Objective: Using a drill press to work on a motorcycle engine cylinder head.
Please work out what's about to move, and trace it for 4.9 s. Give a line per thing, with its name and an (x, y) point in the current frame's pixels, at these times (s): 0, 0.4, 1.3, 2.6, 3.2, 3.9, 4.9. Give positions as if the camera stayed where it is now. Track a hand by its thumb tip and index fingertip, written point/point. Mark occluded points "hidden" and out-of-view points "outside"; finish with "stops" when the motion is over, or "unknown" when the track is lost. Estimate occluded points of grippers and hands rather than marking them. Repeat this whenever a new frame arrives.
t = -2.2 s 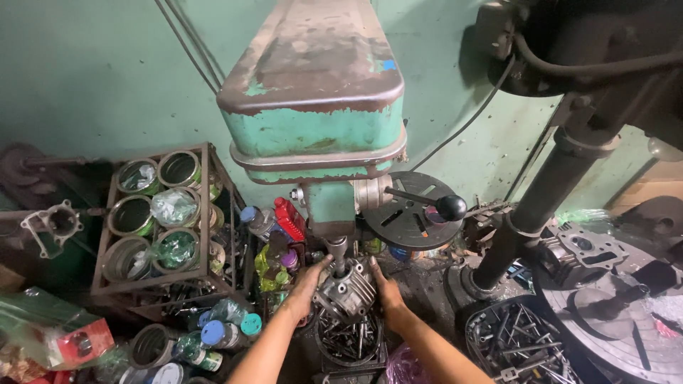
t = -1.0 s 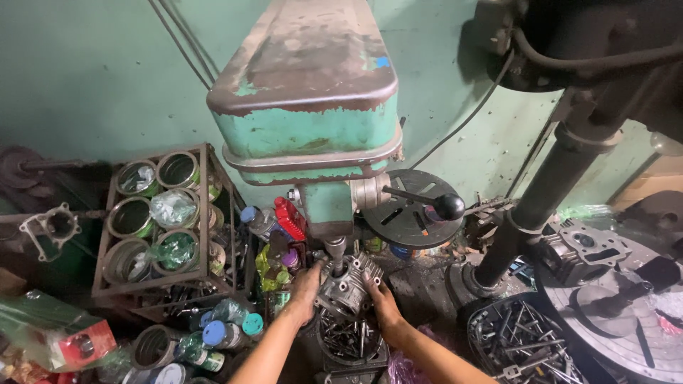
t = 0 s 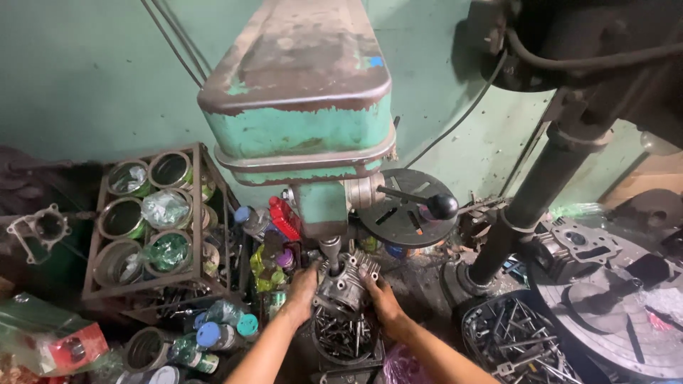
right hand: (364, 274)/(357, 279) (363, 274)/(360, 276) (365, 273)/(372, 276) (365, 271)/(358, 276) stops

